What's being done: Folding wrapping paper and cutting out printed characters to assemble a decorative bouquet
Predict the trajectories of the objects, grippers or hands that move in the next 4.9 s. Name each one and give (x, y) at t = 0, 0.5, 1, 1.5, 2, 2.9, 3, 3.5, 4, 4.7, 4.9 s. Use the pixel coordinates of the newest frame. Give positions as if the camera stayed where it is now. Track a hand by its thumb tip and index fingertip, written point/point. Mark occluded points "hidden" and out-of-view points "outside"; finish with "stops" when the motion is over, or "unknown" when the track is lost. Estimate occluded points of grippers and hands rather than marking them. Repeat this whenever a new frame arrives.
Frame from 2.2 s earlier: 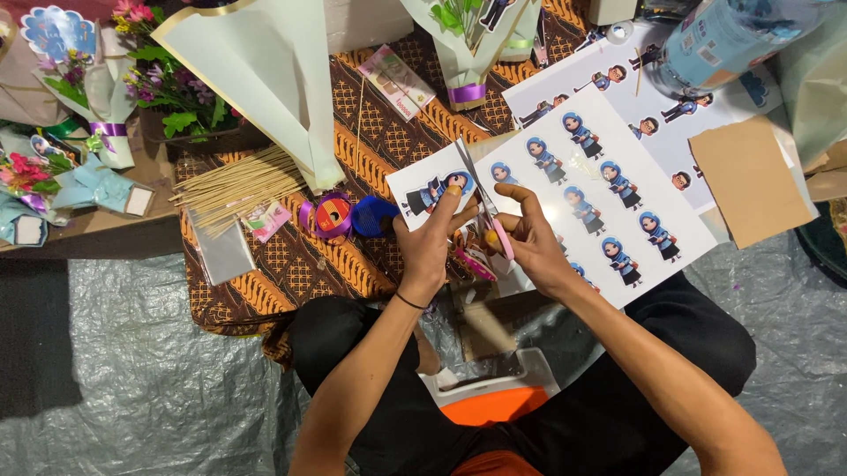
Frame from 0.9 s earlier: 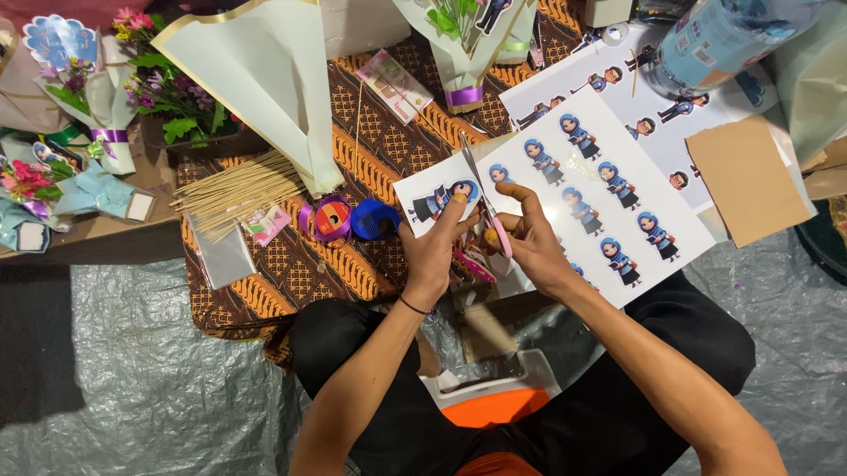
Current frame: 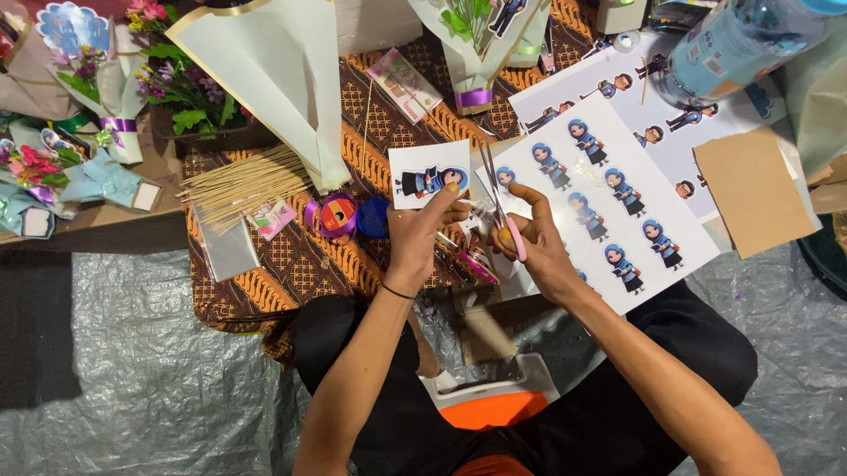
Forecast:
right hand: (502, 229)/(511, 187) (492, 238)/(501, 191) (492, 238)/(500, 191) (489, 244)/(486, 213) stops

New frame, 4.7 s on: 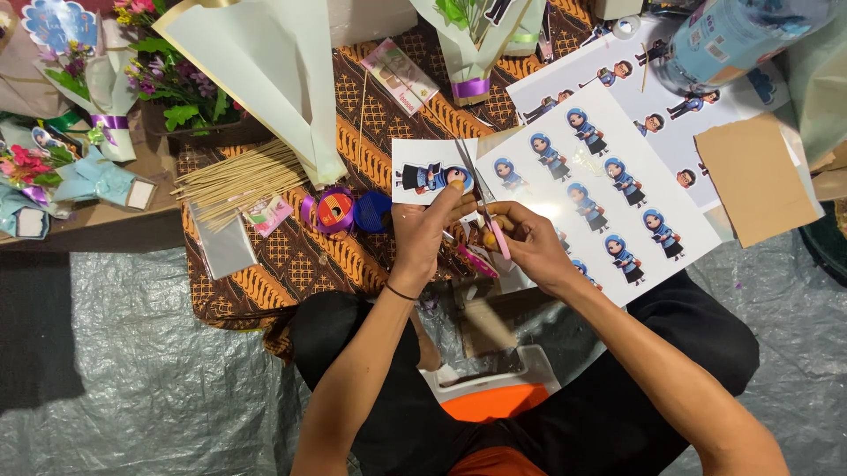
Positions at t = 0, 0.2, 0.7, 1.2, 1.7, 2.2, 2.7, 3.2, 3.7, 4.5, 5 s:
left hand: (457, 194)/(449, 175) (459, 191)/(450, 169) (466, 195)/(454, 171) (469, 198)/(455, 172) (465, 199)/(457, 181) (450, 193)/(449, 186) (448, 191)/(447, 184) (447, 196)/(447, 194) (449, 195)/(449, 192) stops

